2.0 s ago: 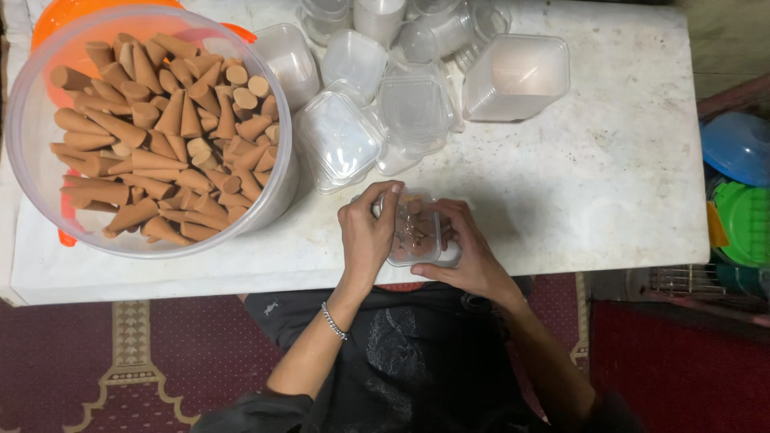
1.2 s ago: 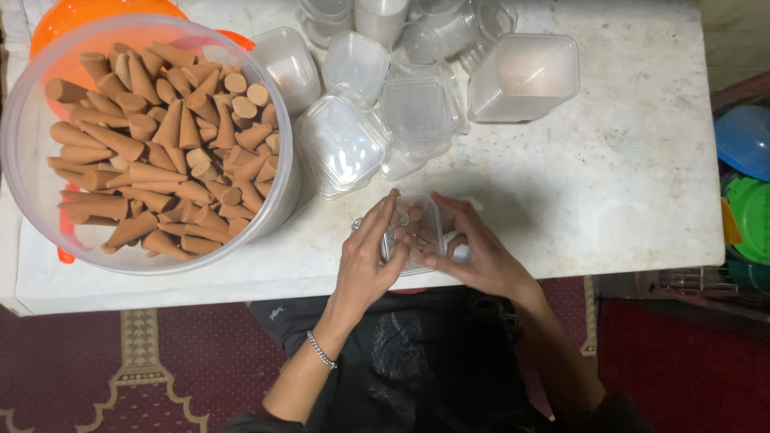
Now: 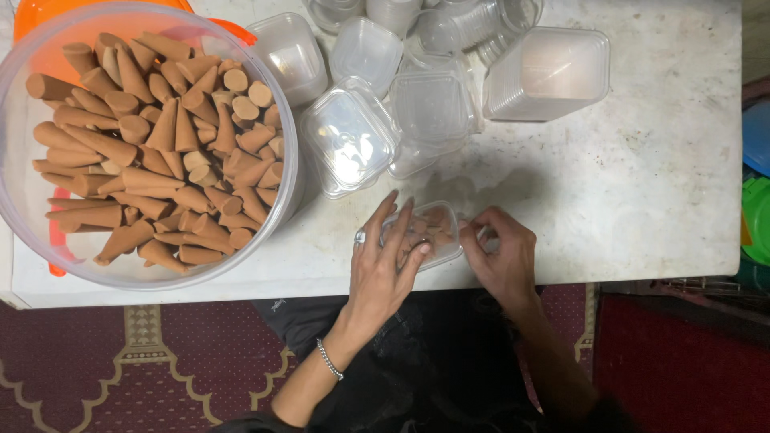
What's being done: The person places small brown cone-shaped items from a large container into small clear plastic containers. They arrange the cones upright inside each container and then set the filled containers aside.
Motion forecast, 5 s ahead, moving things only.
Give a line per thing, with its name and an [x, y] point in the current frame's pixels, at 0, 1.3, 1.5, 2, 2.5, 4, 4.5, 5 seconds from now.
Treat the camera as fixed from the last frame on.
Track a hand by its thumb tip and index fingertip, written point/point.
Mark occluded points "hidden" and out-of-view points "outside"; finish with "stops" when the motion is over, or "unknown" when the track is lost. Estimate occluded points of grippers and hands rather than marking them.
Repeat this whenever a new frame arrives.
clear lidded box of cones: [423, 237] [493, 215] [547, 203] [623, 152] [686, 107] [701, 84] stops
open clear plastic box: [564, 65] [564, 65] [564, 65] [564, 65] [564, 65] [564, 65] [562, 66] [581, 65]
left hand: [430, 244]/[413, 207] [479, 219]/[476, 185] [540, 214]/[535, 171] [621, 153]/[621, 110] [689, 101]/[691, 59] [609, 50]/[615, 33] [534, 68]/[524, 51] [578, 125]/[545, 24]
right hand: [460, 222]/[468, 234] [478, 247]/[521, 226] [530, 233]/[577, 212] [608, 177]/[663, 156] [675, 126]/[738, 101] [643, 66]/[662, 58] [611, 67]/[618, 57] [634, 77]/[625, 95]

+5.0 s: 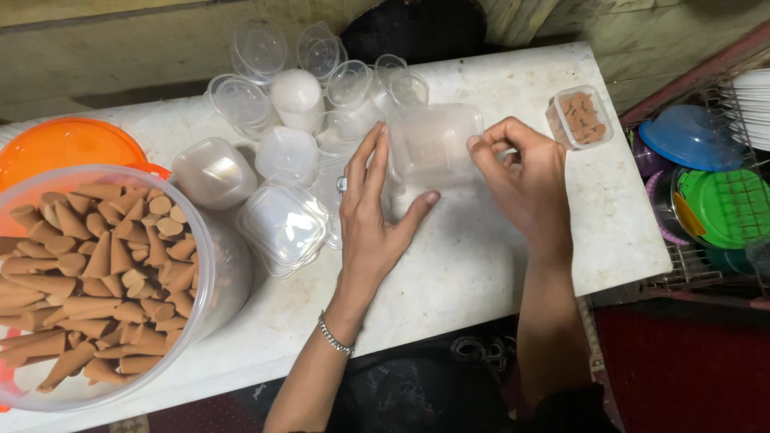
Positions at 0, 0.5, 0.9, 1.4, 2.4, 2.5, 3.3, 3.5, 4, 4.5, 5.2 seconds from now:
open clear plastic box: [436, 144] [364, 276] [351, 292] [349, 292] [335, 298] stops
brown cone: hidden hidden hidden hidden hidden hidden [12, 300] [5, 328] hidden hidden hidden
brown cone: hidden hidden hidden hidden hidden hidden [128, 258] [89, 284] [205, 292] [328, 294] hidden
left hand: [437, 193]/[384, 129] [360, 315]/[311, 252] [346, 327]/[306, 269] [342, 326]/[303, 267] outside outside [13, 304]/[2, 297] outside [125, 356]/[138, 341] [312, 298]/[314, 297] [323, 288]/[321, 285]
right hand: [475, 147]/[476, 160] [394, 308]/[398, 237] [381, 317]/[363, 255] [369, 321]/[358, 255] [135, 267]/[119, 245] [132, 263]/[127, 238] [130, 268]/[130, 250] [88, 291]/[106, 279] [223, 293]/[239, 287] [337, 294]/[335, 288] [335, 286]/[333, 286]

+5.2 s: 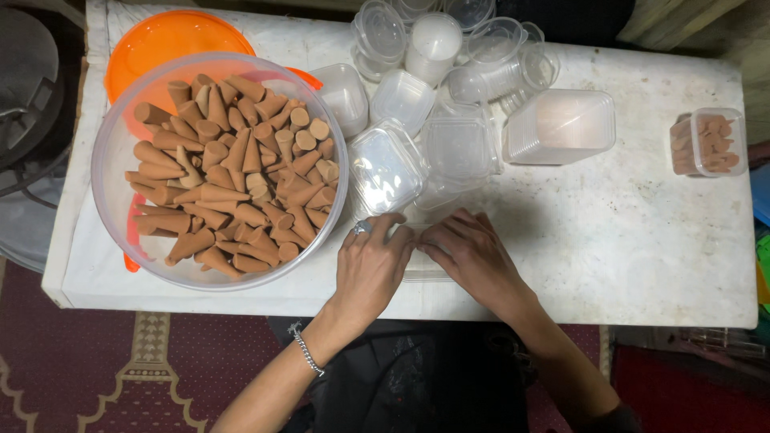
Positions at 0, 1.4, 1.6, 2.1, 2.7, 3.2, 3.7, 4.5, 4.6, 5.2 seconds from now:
brown cone: hidden hidden hidden hidden hidden hidden [180, 203] [421, 266] [432, 263] hidden
brown cone: hidden hidden hidden hidden hidden hidden [218, 169] [437, 227] [454, 234] [447, 239]
left hand: [411, 243]/[408, 240] [401, 239]/[404, 235] [402, 240]/[404, 232] [371, 305]/[368, 305] [196, 221]/[192, 207] [196, 202]/[183, 219] [187, 208]/[175, 199] [408, 275]/[409, 267] [420, 269]/[423, 263] [431, 243]/[429, 243]
right hand: [425, 244]/[422, 244] [422, 237]/[422, 234] [423, 240]/[422, 233] [412, 239]/[417, 229] [288, 167]/[252, 169] [247, 156]/[228, 154] [232, 166]/[234, 161] [450, 232]/[447, 217] [464, 240]/[457, 231] [456, 242]/[449, 238]

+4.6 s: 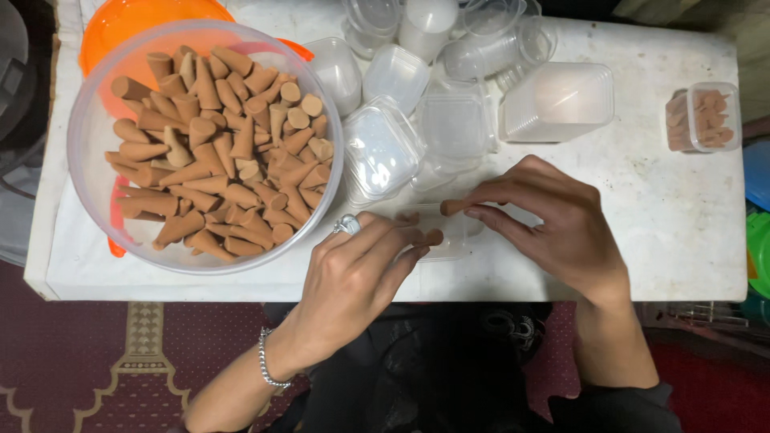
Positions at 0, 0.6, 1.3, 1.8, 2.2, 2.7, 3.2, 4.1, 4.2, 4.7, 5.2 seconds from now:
brown cone: [432, 238] hidden hidden hidden [425, 216] stops
brown cone: [454, 207] [442, 218] hidden hidden [442, 215] [441, 212] stops
left hand: [419, 245]/[422, 238] [428, 223]/[426, 223] [432, 221]/[428, 216] [430, 221]/[430, 211] [408, 234]/[407, 222] [429, 220]/[424, 216] [436, 217]/[431, 214] [414, 281]/[407, 259] [396, 292]/[389, 285] [194, 232]/[178, 228] [117, 181]/[119, 177]
right hand: [464, 214]/[456, 205] [453, 220]/[446, 216] [448, 217]/[441, 216] [451, 220]/[443, 214] [451, 219]/[446, 213] [445, 206]/[456, 207] [447, 214]/[452, 210] [466, 212]/[463, 203] [464, 204]/[459, 195] [335, 192]/[330, 168] [253, 130]/[236, 131]

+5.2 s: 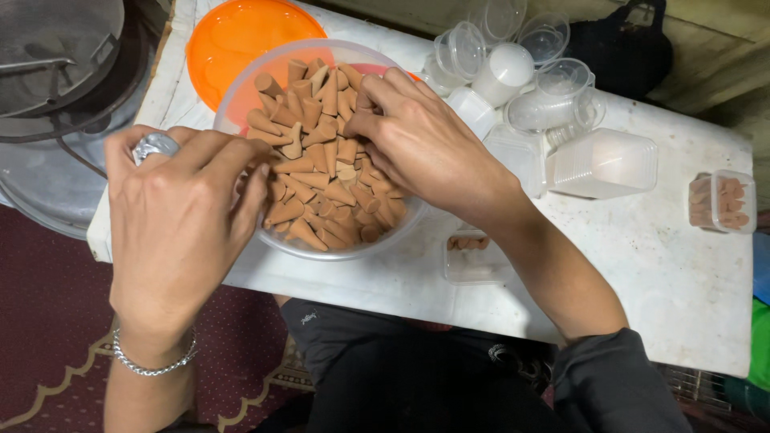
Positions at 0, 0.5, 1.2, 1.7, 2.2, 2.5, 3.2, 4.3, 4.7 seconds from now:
brown cone: hidden hidden [335, 169] [511, 263] hidden hidden hidden [466, 250] [466, 250]
brown cone: hidden [352, 149] [466, 215] [501, 253] [472, 253] [469, 255] [462, 259] stops
left hand: [265, 161]/[262, 157] [265, 181]/[231, 187] [353, 172]/[318, 167] [506, 278]/[508, 267] [460, 258]/[465, 258] [456, 252]/[474, 244] [471, 264]/[468, 245] [470, 275]/[461, 234] [470, 287]/[462, 234]
right hand: [371, 139]/[354, 137] [359, 156]/[359, 137] [472, 232]/[478, 206] [519, 257]/[522, 244] [490, 259]/[481, 253] [480, 259]/[475, 258] [482, 265]/[476, 252] [488, 259]/[495, 240] [513, 253]/[507, 237]

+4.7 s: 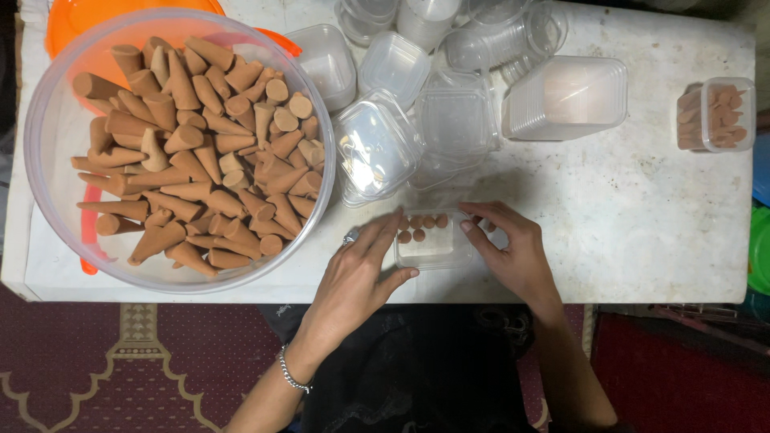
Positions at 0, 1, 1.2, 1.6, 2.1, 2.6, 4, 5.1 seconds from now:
brown cone: hidden hidden hidden hidden hidden [200, 199] [479, 245] [454, 245]
left hand: [415, 273]/[402, 214] [105, 260]/[74, 250] [73, 215]/[71, 214] [82, 221]/[84, 165] [73, 205]/[121, 137] [131, 191]/[144, 190] [445, 257]/[444, 252] [444, 247]/[439, 239]
right hand: [465, 225]/[456, 208] [236, 233]/[227, 216] [149, 207]/[148, 211] [160, 185]/[157, 187] [173, 193]/[186, 192] [202, 200]/[188, 192] [491, 248]/[492, 240] [462, 247]/[457, 242]

